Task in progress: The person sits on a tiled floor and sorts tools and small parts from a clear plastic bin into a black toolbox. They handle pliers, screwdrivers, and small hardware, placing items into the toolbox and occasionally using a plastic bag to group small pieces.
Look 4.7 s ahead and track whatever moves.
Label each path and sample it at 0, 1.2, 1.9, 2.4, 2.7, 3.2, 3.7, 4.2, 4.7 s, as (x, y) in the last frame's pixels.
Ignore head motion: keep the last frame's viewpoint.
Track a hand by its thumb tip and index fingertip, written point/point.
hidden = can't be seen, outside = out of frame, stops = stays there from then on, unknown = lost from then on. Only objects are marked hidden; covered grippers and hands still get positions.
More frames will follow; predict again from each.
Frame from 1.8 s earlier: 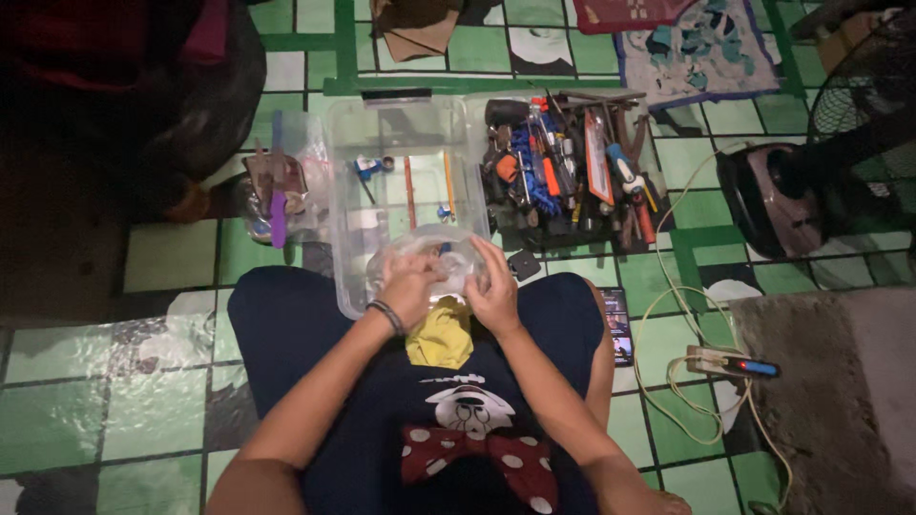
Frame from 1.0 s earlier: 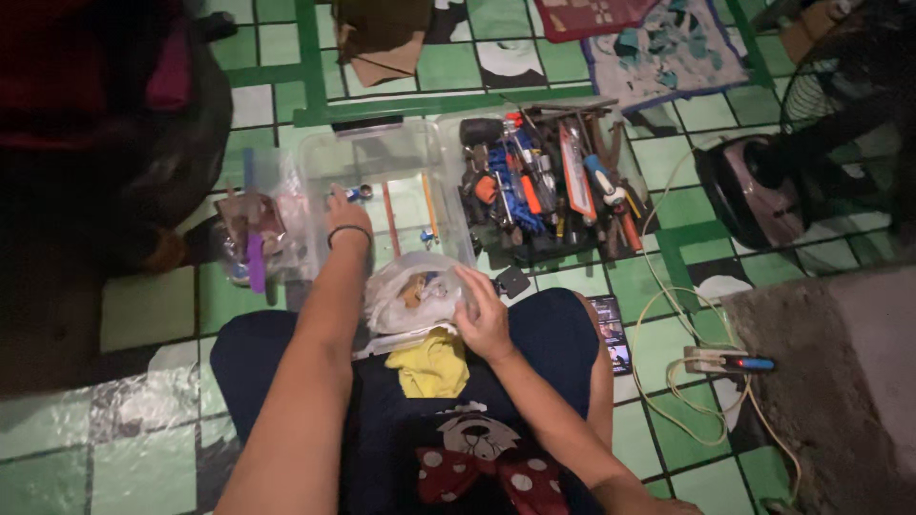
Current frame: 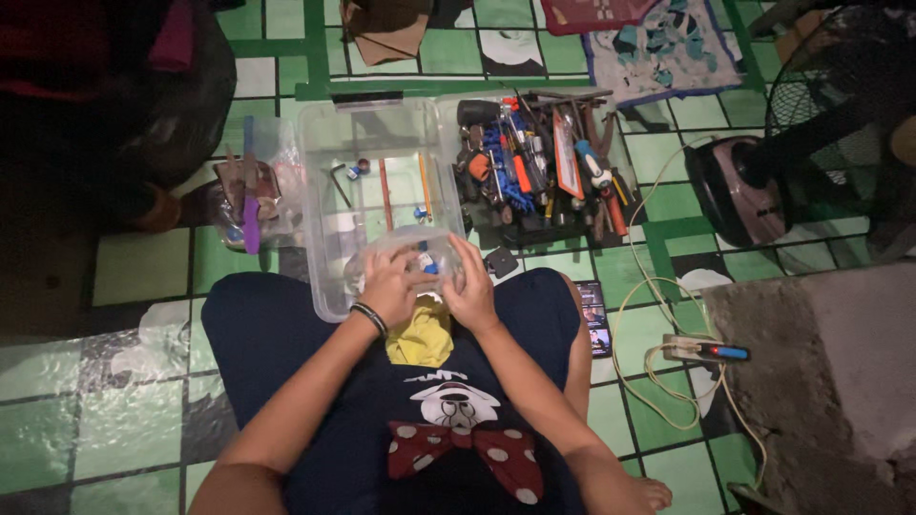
translucent white plastic bag: (408, 262) (377, 242) (372, 230) (370, 246) (371, 247) (381, 255) (389, 249) (401, 242) (394, 251)
left hand: (413, 291)/(436, 279) (345, 267)/(338, 252) (359, 264)/(348, 241) (351, 265)/(347, 251) (362, 284)/(361, 271) (402, 309)/(402, 249) (362, 185)/(364, 160) (373, 169)/(377, 159) (375, 175)/(370, 154)
right hand: (451, 280)/(453, 237) (434, 179)/(425, 172) (428, 212)/(426, 209) (381, 239)/(377, 211) (395, 234)/(390, 205) (403, 256)/(421, 208) (425, 252)/(432, 230) (433, 247)/(437, 226) (447, 237)/(452, 223)

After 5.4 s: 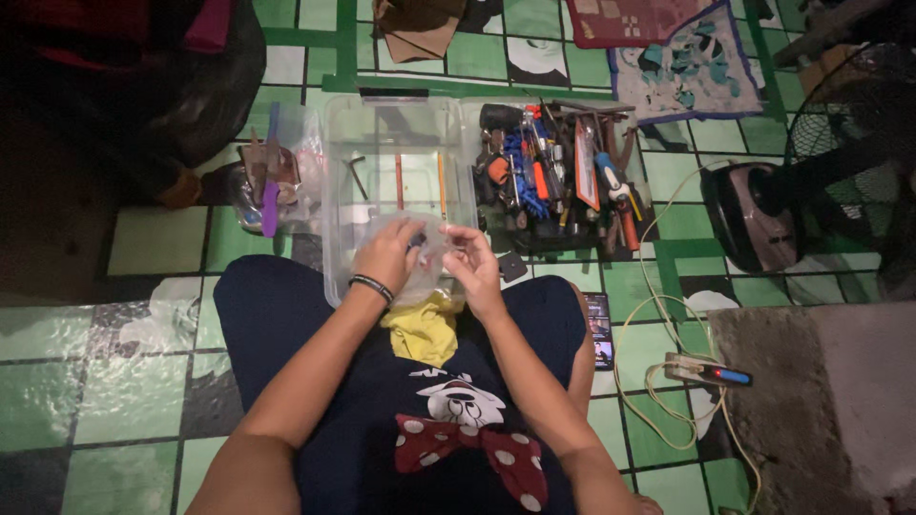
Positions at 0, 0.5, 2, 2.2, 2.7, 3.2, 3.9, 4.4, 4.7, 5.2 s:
translucent white plastic bag: (419, 260) (413, 256) (370, 235) (368, 233) (357, 222) (181, 183) (216, 232) (200, 240) stops
left hand: (416, 251)/(419, 226) (398, 277)/(391, 239) (362, 178)/(357, 179) (340, 185)/(334, 185) (326, 143)/(313, 133) (98, 120)/(77, 92) (203, 199)/(162, 188) (383, 229)/(395, 210) (385, 215)/(387, 211) (379, 188)/(381, 191)
right hand: (446, 259)/(452, 233) (451, 256)/(457, 228) (464, 270)/(471, 257) (471, 269)/(466, 250) (448, 267)/(457, 249) (449, 265)/(458, 247) (455, 262)/(460, 245) (460, 262)/(466, 243) (456, 264)/(470, 239) (468, 263)/(471, 242)

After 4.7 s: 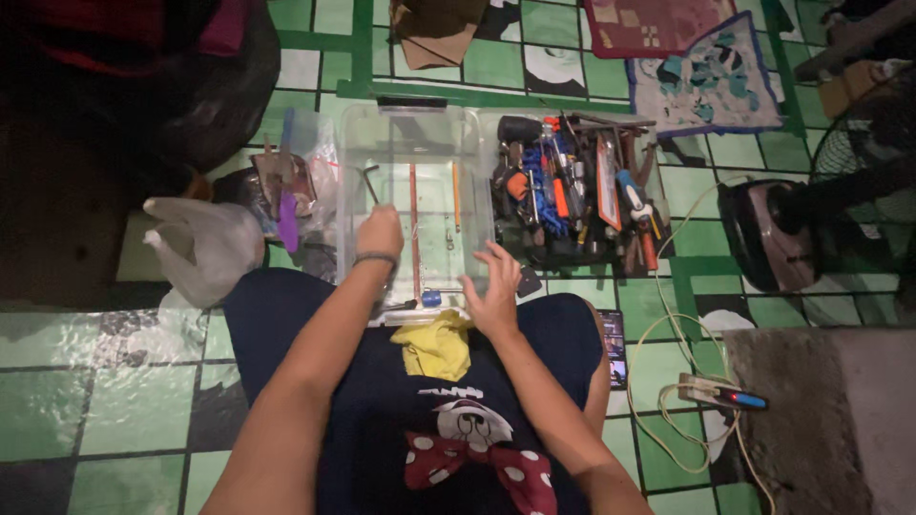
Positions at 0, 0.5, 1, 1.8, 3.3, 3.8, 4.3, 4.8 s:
black hex key: (369, 182) (369, 182) (412, 167) hidden hidden hidden hidden hidden
silver metal socket tool: (406, 315) hidden hidden hidden hidden hidden (530, 182) (535, 170)
left hand: (388, 224)/(391, 220) (382, 195)/(383, 198) (410, 187)/(392, 194) (527, 187)/(516, 183) (407, 308)/(392, 262) stops
right hand: (462, 279)/(477, 255) (474, 279)/(478, 258) (472, 279)/(478, 255) (476, 284)/(489, 259) (447, 284)/(448, 283) (447, 280)/(446, 275) (536, 194)/(541, 194) (533, 186)/(539, 168)

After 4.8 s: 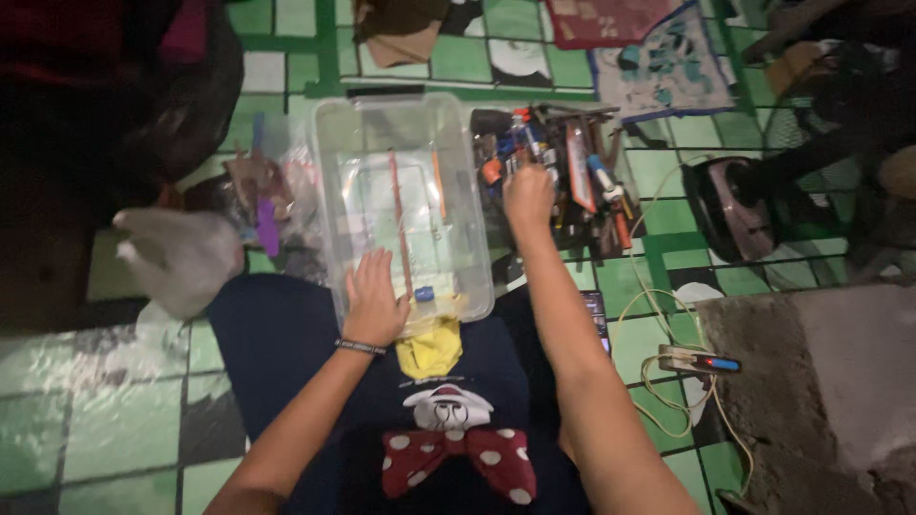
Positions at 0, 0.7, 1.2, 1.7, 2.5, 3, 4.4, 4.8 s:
blue pipe coupling: (424, 293) (422, 290) (427, 263) (433, 265) (445, 273) hidden hidden hidden
small dark metal bit: (400, 298) (400, 298) hidden hidden hidden (423, 248) (535, 142) (538, 145)
left hand: (405, 298)/(384, 254) (382, 292)/(381, 256) (396, 301)/(395, 301) (392, 302)/(387, 298) (405, 303)/(395, 300) (411, 259)/(416, 248) (422, 272)/(424, 247) (421, 272)/(422, 248)
right hand: (519, 173)/(524, 155) (431, 296)/(431, 283) (426, 271)/(438, 256) (431, 273)/(436, 253) (442, 254)/(438, 254) (430, 255)/(426, 254) (517, 165)/(532, 159) (532, 158)/(544, 150)

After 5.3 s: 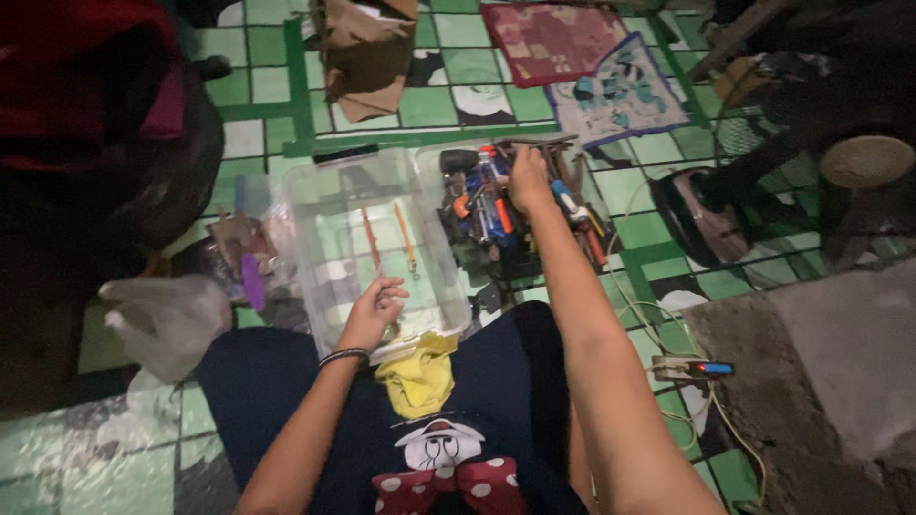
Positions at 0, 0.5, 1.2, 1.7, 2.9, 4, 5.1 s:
left hand: (399, 305)/(400, 284) (397, 307)/(393, 300) (385, 302)/(379, 294) (387, 301)/(386, 284) (374, 278)/(383, 255) (426, 349)/(416, 336) (428, 387)/(415, 371)
right hand: (501, 181)/(519, 149) (492, 186)/(511, 155) (473, 259)/(479, 246) (469, 311)/(469, 301) (450, 349)/(456, 334) (442, 327)/(437, 317) (468, 360)/(461, 352)

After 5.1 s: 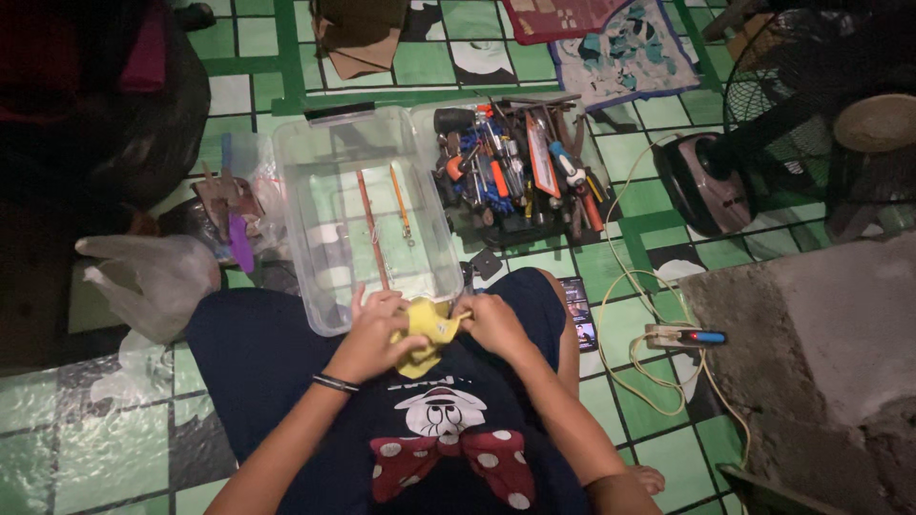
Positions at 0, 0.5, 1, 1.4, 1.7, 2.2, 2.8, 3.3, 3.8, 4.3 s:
flat orange and white package: (541, 157) (541, 157) (541, 157) (550, 159) (549, 156) (469, 173) (365, 225) (400, 235) (404, 238) (408, 237)
left hand: (422, 346)/(410, 330) (398, 318)/(409, 292) (415, 330)/(409, 279) (419, 324)/(435, 308) (430, 336)/(435, 297) (422, 329)/(409, 268) (379, 257)/(362, 236) (406, 258)/(385, 234) (407, 265)/(400, 231) (411, 264)/(399, 235)
right hand: (462, 323)/(456, 314) (475, 293)/(464, 280) (524, 232)/(524, 233) (569, 189)/(556, 193) (560, 190)/(553, 190) (495, 221)/(488, 227) (435, 257)/(436, 247) (443, 265)/(443, 255) (445, 265)/(446, 255) (569, 185)/(595, 170)

